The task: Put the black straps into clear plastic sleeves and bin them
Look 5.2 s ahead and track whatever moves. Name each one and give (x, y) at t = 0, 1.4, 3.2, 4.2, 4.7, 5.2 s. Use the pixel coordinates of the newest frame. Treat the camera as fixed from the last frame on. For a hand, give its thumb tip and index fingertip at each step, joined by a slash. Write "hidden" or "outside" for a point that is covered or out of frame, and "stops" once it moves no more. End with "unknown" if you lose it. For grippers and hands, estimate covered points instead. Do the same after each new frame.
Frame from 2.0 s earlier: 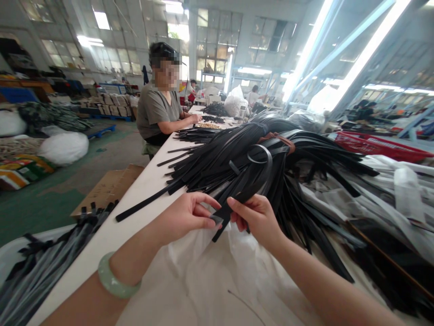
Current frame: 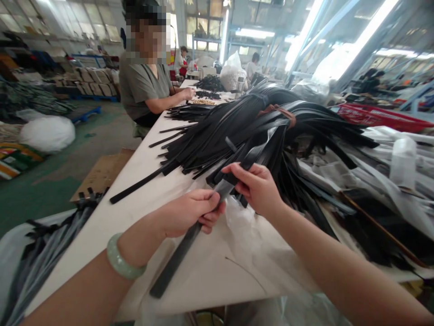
black strap: (227, 184) (215, 191) hidden hidden hidden hidden
clear plastic sleeve: hidden hidden hidden (175, 202) (135, 253) outside
left hand: (227, 193)/(220, 210) (225, 191)/(214, 210) outside (159, 225)/(158, 238) unknown
right hand: (230, 165)/(224, 174) (226, 168)/(214, 174) (233, 170)/(233, 171) (210, 208)/(205, 201) (208, 208)/(204, 198) (210, 219)/(199, 203)

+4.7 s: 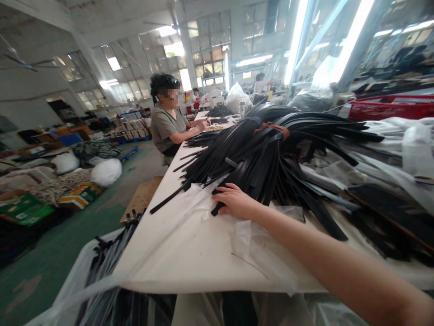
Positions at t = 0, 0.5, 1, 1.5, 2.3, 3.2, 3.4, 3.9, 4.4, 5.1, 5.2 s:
clear plastic sleeve: (168, 237) (123, 293) (222, 223) (207, 221) (214, 225) (213, 224) (203, 221) (209, 232) stops
black strap: hidden hidden hidden hidden hidden hidden hidden (240, 166) (239, 163) (232, 166) (231, 167)
right hand: (218, 214)/(215, 206) (213, 215)/(206, 206) (213, 192)/(215, 198) (210, 193)/(210, 207) (211, 206)/(220, 212) (203, 223)/(218, 224) (215, 190)/(224, 201) (235, 171)/(238, 177) (225, 180)/(233, 183) (221, 183)/(230, 188) (222, 183)/(231, 187)

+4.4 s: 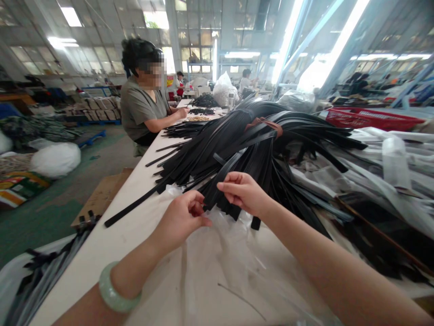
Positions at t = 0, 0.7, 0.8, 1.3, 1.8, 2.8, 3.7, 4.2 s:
clear plastic sleeve: (190, 263) (190, 260) (189, 261) (185, 265) (185, 263) (163, 297) (152, 312) (153, 311)
black strap: (234, 165) (226, 169) (225, 169) (223, 170) (221, 182) (213, 202) (216, 205) (208, 210)
left hand: (214, 222)/(207, 206) (208, 217)/(199, 202) (207, 215)/(198, 200) (206, 208)/(201, 196) (209, 210)/(202, 198) (210, 210)/(208, 233) stops
right hand: (215, 186)/(224, 190) (210, 191)/(221, 197) (211, 191)/(222, 197) (204, 203)/(216, 209) (201, 195)/(202, 209) (200, 202)/(196, 215) (217, 194)/(217, 193) (219, 178)/(218, 185)

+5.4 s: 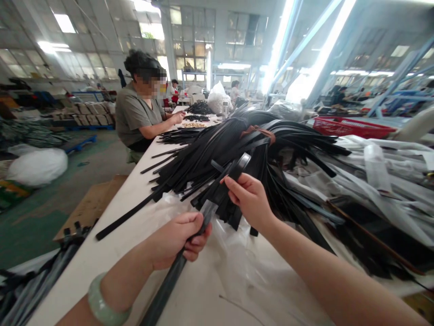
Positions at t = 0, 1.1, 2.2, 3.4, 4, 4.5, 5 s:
clear plastic sleeve: (171, 279) (167, 286) outside hidden hidden hidden hidden
black strap: (207, 213) (192, 241) outside hidden hidden hidden hidden
clear plastic sleeve: hidden hidden hidden hidden (170, 194) (109, 198) (153, 221)
left hand: (211, 216)/(209, 233) (209, 213)/(204, 229) (217, 232)/(212, 242) (131, 240)/(137, 227) (149, 194)/(152, 205) (51, 192)/(74, 200) unknown
right hand: (224, 179)/(224, 187) (205, 202)/(201, 210) (211, 200)/(217, 210) (212, 209)/(208, 206) (200, 242)/(190, 215) (198, 240)/(192, 216) (203, 223)/(193, 212)

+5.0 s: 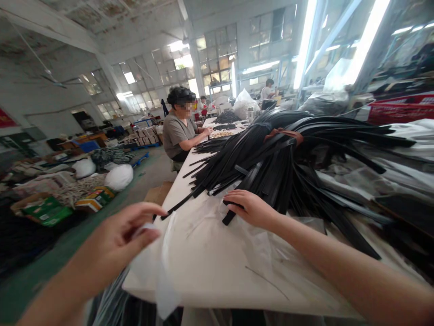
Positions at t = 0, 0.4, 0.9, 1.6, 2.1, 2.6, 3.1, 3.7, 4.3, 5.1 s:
clear plastic sleeve: (195, 206) (223, 222) (225, 205) (223, 221) (222, 234) (228, 237) (226, 236) (223, 243) (219, 257) (217, 243)
black strap: hidden hidden hidden hidden (282, 172) (278, 171) (261, 172) (251, 177) (249, 184) (251, 176)
right hand: (229, 208)/(221, 202) (229, 203)/(229, 207) (230, 217)/(234, 217) (221, 210)/(228, 221) (264, 175)/(277, 189) (260, 175)/(271, 182) (244, 180)/(251, 187) (232, 195)/(241, 202) (238, 181)/(238, 193) (236, 185)/(237, 196)

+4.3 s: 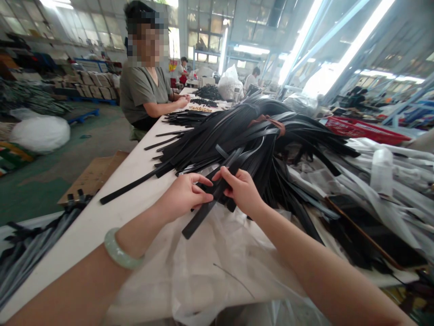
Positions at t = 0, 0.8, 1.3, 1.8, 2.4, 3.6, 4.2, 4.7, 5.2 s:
clear plastic sleeve: (182, 258) (183, 244) (152, 225) (202, 256) (184, 222) (172, 242) (178, 248) (185, 248) (172, 253)
black strap: (234, 170) (239, 160) (272, 149) (260, 157) (243, 160) (243, 159) (235, 163) (229, 169) (224, 175)
left hand: (215, 196)/(212, 186) (224, 192)/(212, 208) (140, 252)/(120, 270) (114, 309)/(127, 280) (216, 189)/(212, 208) (203, 207)/(195, 209) (215, 202)/(202, 207) (212, 198)/(202, 208) (209, 195)/(199, 205)
right hand: (221, 164)/(217, 178) (220, 169)/(216, 182) (250, 154)/(244, 158) (237, 169)/(230, 175) (247, 147)/(241, 158) (235, 156)/(235, 162) (234, 157)/(230, 158) (212, 182)/(212, 185) (220, 169)/(223, 173)

